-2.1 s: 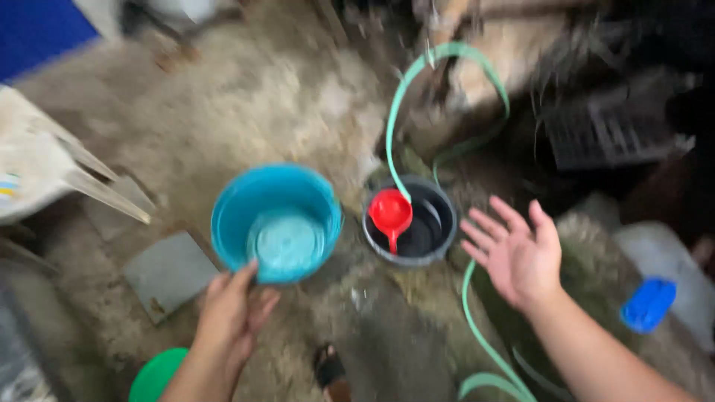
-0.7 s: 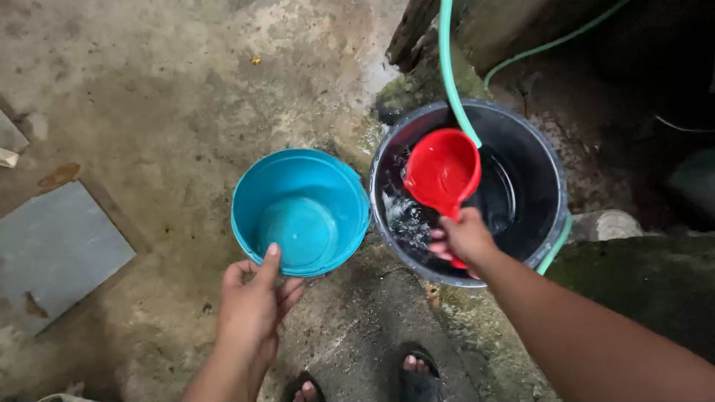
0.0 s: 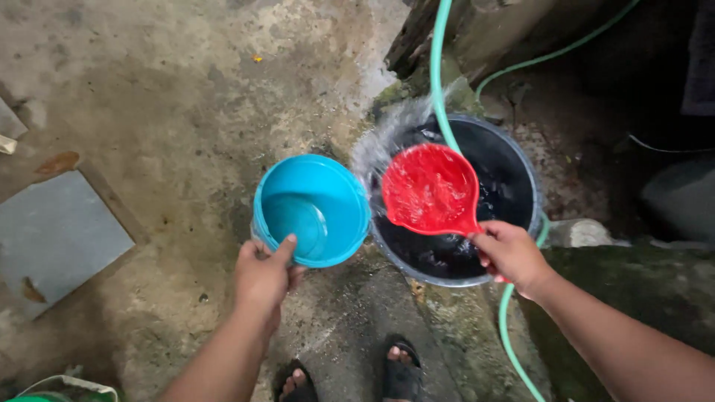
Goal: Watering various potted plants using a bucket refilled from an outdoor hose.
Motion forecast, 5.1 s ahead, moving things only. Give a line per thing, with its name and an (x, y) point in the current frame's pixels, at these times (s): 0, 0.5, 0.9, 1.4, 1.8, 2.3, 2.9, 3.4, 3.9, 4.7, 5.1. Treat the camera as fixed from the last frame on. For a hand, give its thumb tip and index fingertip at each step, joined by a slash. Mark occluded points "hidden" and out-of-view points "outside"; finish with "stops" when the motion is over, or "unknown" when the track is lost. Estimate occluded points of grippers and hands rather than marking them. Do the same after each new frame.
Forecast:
blue plastic bucket: (311, 212) (301, 208) (339, 199) (296, 204) (287, 202) (320, 224) (323, 183) (336, 32) hidden hidden hidden
red plastic water dipper: (431, 191) (365, 175) (403, 144) (462, 221) (429, 200) (453, 144) outside (597, 235) hidden hidden hidden
left hand: (292, 239)/(276, 249) (306, 230)/(294, 233) (302, 226)/(291, 228) (263, 236)/(254, 239) (253, 244)/(245, 246) (285, 260)/(272, 269) (269, 226)/(252, 243) (125, 98)/(138, 117) unknown
right hand: (471, 237)/(467, 240) (422, 253)/(424, 235) (444, 244)/(446, 221) (470, 248)/(480, 254) (453, 236)/(460, 251) (530, 243)/(539, 246) (652, 160)/(644, 167) unknown

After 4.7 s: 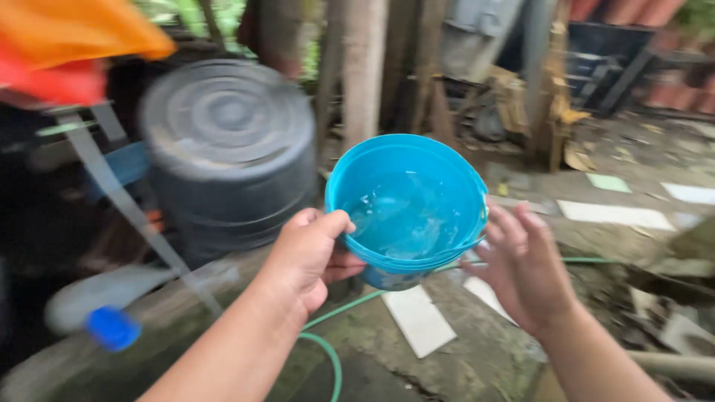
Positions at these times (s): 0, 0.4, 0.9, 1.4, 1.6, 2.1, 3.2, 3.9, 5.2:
blue plastic bucket: (406, 210) (504, 189) (572, 132) (636, 63) (656, 61) (687, 56) outside outside outside
left hand: (349, 222)/(342, 224) (460, 182)/(452, 185) (534, 123)/(529, 129) (609, 45)/(598, 56) (631, 41)/(617, 54) (667, 34)/(654, 47) outside outside outside
right hand: (524, 205)/(473, 198) (539, 215)/(532, 205) (600, 151)/(601, 151) (675, 58)/(667, 69) (696, 53)/(687, 65) outside/(711, 71) outside outside outside

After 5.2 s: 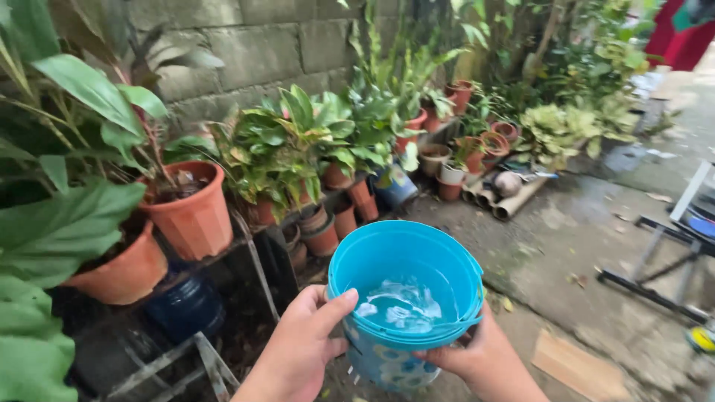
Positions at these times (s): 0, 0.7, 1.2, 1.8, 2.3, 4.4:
blue plastic bucket: (404, 299) (374, 199) (377, 150) (346, 98) (330, 85) (312, 84)
left hand: (352, 289)/(346, 297) (350, 204)/(341, 205) (353, 145)/(351, 157) (290, 96)/(293, 109) (263, 96)/(258, 109) (237, 117)/(234, 132)
right hand: (417, 352)/(439, 274) (412, 198)/(404, 204) (398, 133)/(399, 137) (356, 67)/(362, 70) (325, 66)/(329, 68) (312, 51)/(315, 53)

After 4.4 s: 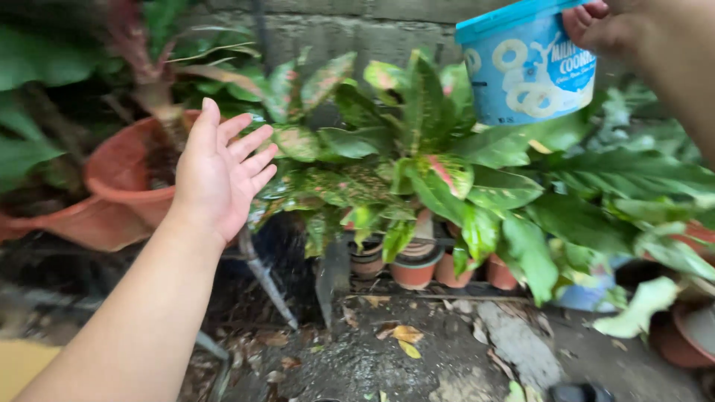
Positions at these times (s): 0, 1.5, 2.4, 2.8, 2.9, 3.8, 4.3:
blue plastic bucket: (530, 58) outside outside (702, 181) outside outside outside
left hand: (206, 104)/(252, 117) (427, 120)/(435, 135) (401, 137)/(425, 143) (402, 130)/(434, 133) (399, 145)/(435, 147) (414, 162)/(507, 183) (494, 164)/(514, 171)

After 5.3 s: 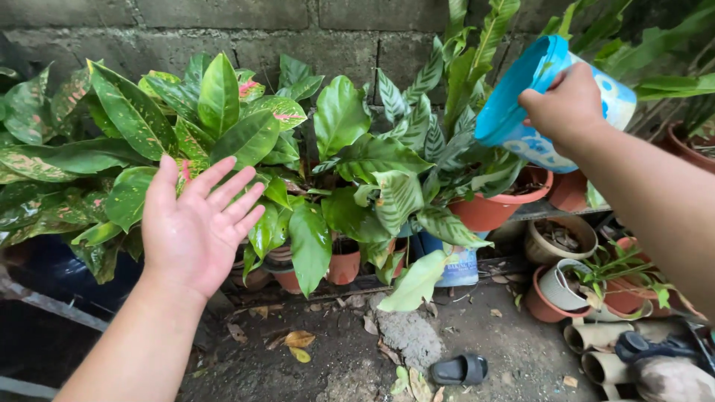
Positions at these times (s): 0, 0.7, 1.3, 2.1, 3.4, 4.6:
blue plastic bucket: (547, 106) (537, 97) (530, 83) (585, 255) outside outside
left hand: (163, 160)/(236, 159) (122, 1)/(215, 51) (180, 27)/(225, 47) (354, 28)/(395, 43) outside outside
right hand: (525, 98)/(553, 87) (512, 68)/(519, 80) (500, 73)/(513, 72) (685, 254)/(668, 266) unknown

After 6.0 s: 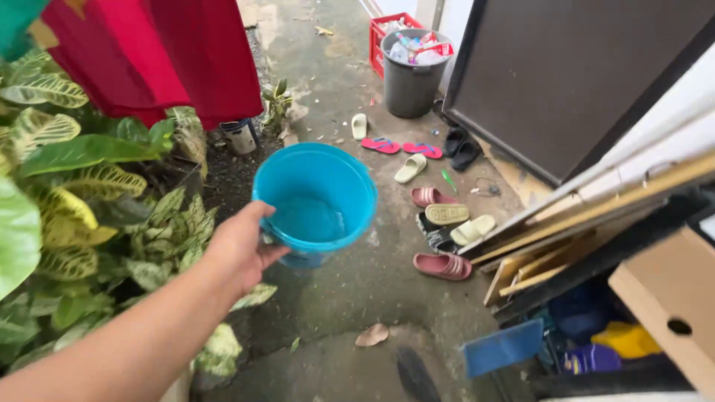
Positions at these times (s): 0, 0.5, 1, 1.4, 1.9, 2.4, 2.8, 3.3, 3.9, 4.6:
blue plastic bucket: (314, 202) (331, 101) outside outside outside outside outside outside outside outside
left hand: (270, 211)/(270, 211) (298, 96)/(296, 106) outside/(323, 3) outside outside outside outside outside outside outside

